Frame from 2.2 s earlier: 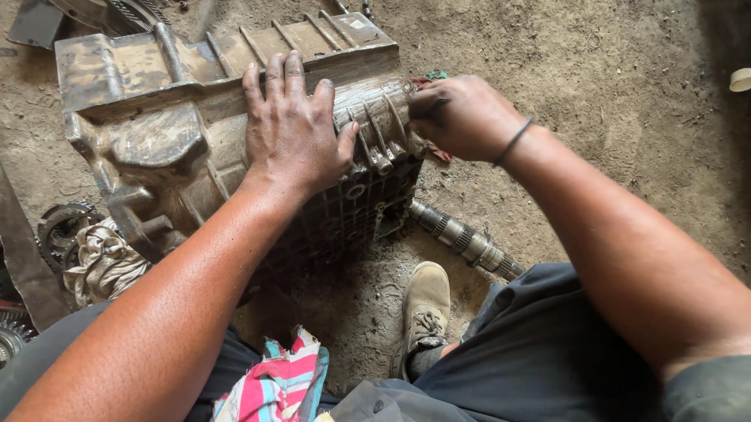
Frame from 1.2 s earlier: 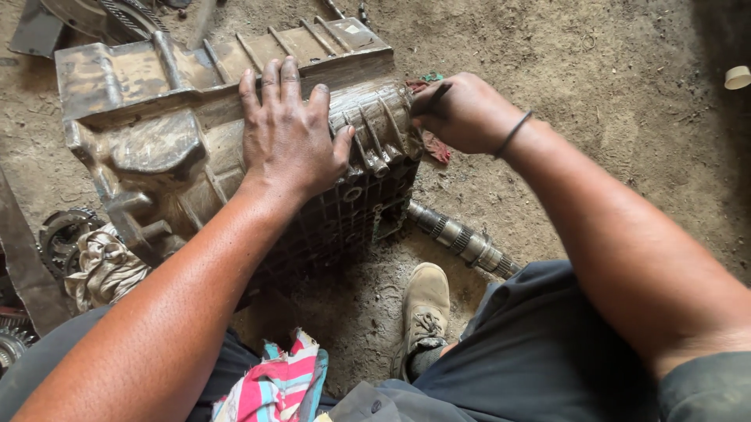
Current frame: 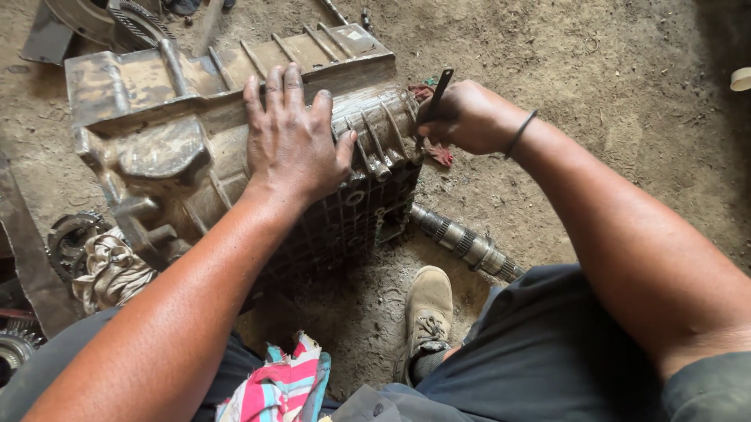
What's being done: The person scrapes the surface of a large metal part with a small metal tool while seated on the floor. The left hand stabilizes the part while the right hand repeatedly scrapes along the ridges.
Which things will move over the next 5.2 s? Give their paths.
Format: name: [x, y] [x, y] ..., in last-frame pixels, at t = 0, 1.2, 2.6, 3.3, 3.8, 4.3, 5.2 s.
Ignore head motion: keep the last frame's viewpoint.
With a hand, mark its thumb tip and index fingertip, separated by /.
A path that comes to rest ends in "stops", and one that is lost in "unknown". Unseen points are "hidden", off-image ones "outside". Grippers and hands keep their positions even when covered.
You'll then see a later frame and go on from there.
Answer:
thin black metal scraper blade: [437, 95] [427, 95] [406, 106] [401, 102] [402, 100] [439, 74] hidden
right hand: [422, 132]/[413, 130] [415, 127]/[410, 126] [403, 132]/[400, 130] [401, 128]/[396, 133] [399, 126]/[396, 127] [419, 114]/[414, 112] [412, 120]/[408, 122]

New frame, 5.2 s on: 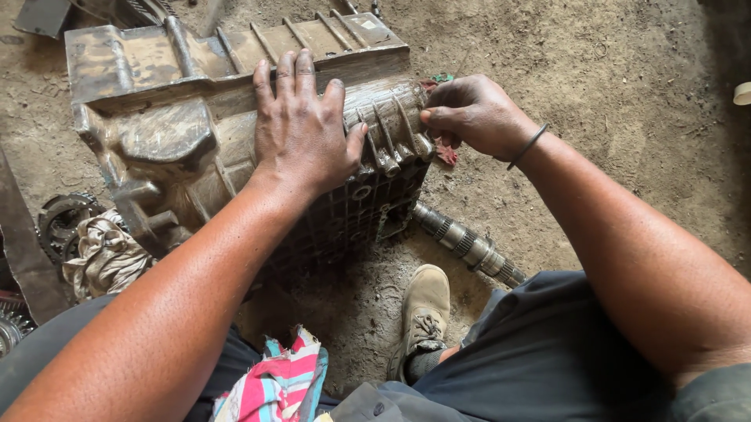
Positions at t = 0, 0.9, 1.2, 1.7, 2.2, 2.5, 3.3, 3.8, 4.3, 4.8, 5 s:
thin black metal scraper blade: hidden [436, 83] [448, 89] [429, 98] [423, 105] [425, 112] [431, 96] [432, 98] [433, 114] [436, 93] [432, 110]
right hand: [424, 114]/[420, 116] [422, 120]/[429, 122] [435, 128]/[423, 124] [423, 131]/[421, 132] [414, 126]/[415, 129] [421, 138]/[421, 143] [411, 120]/[416, 126] [422, 125]/[421, 128] [429, 150]/[433, 155] [425, 126]/[421, 123] [433, 148]/[427, 148]

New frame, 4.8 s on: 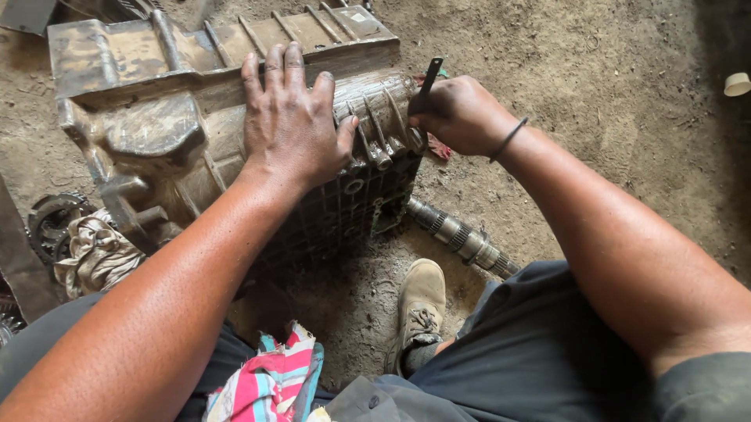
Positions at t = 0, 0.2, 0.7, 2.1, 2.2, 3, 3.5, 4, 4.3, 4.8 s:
thin black metal scraper blade: [426, 86] [423, 103] [434, 79] [427, 73] [435, 79] [430, 76] [436, 77] [439, 69] [452, 65] [439, 64]
right hand: [415, 119]/[412, 116] [424, 141]/[418, 141] [422, 119]/[417, 114] [407, 115]/[411, 115] [407, 110]/[413, 117] [412, 97]/[428, 125] [410, 99]/[419, 120] [413, 96]/[422, 121] [420, 89]/[424, 120] [412, 91]/[413, 113]

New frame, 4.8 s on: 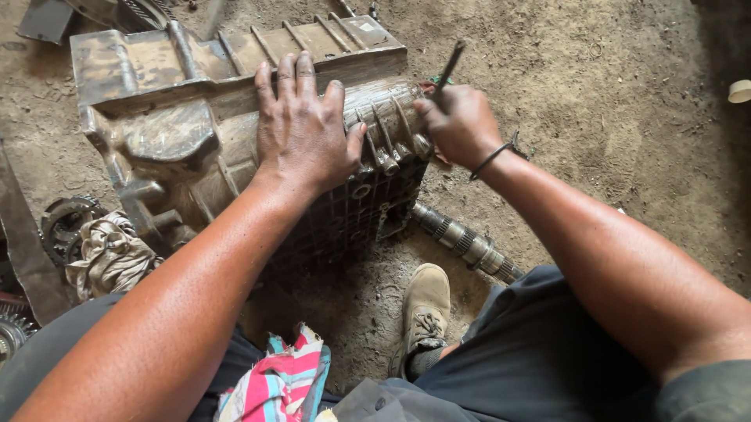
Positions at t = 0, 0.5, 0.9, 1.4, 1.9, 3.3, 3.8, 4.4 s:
thin black metal scraper blade: [446, 74] [432, 81] [448, 84] [476, 106] [468, 142] [441, 101] [434, 109] [453, 89]
right hand: [420, 100]/[420, 121] [418, 102]/[423, 130] [417, 110]/[426, 128] [437, 113]/[440, 128] [436, 127]/[442, 152] [416, 112]/[422, 135] [416, 112]/[417, 129] [427, 111]/[429, 133]

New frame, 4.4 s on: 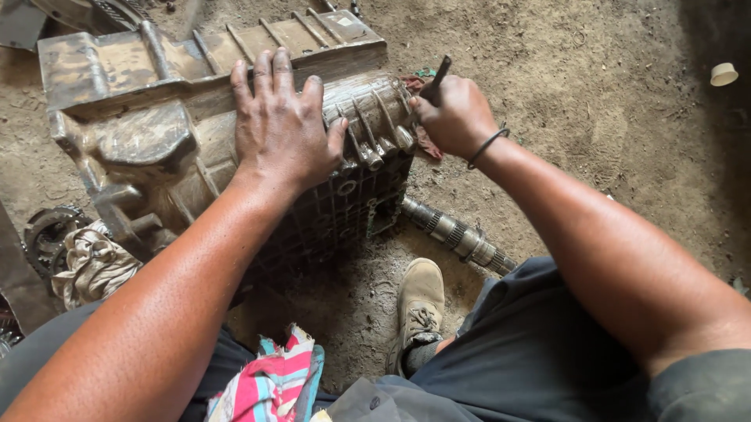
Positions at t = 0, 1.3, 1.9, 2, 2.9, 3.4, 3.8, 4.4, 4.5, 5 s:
thin black metal scraper blade: [435, 81] [423, 90] [428, 84] [429, 83] [424, 86] [431, 80] [414, 90] [429, 78] [436, 72] [434, 90]
right hand: [410, 104]/[413, 126] [406, 105]/[417, 129] [409, 106]/[411, 123] [407, 103]/[414, 127] [402, 106]/[411, 128] [410, 99]/[408, 122] [403, 105]/[406, 126] [403, 111]/[408, 122] [407, 101]/[402, 105] [411, 110]/[412, 116]

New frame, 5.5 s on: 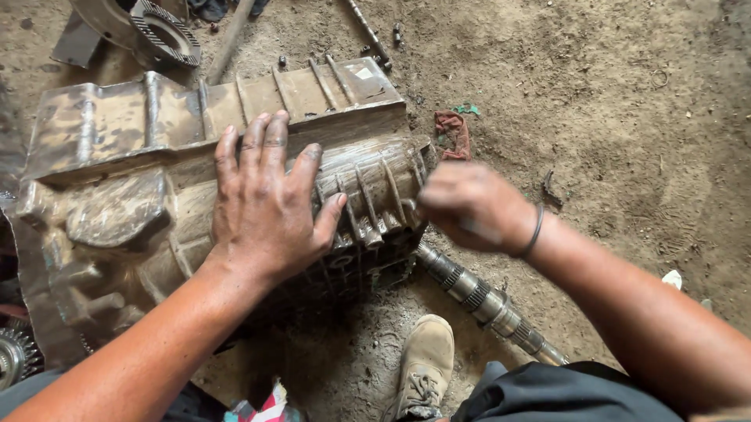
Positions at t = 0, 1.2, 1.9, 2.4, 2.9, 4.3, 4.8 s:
right hand: [421, 206]/[432, 213] [421, 188]/[428, 204] [403, 193]/[411, 200] [400, 200]/[390, 205] [400, 213]/[393, 218] [398, 196]/[417, 214] [400, 190]/[406, 206]

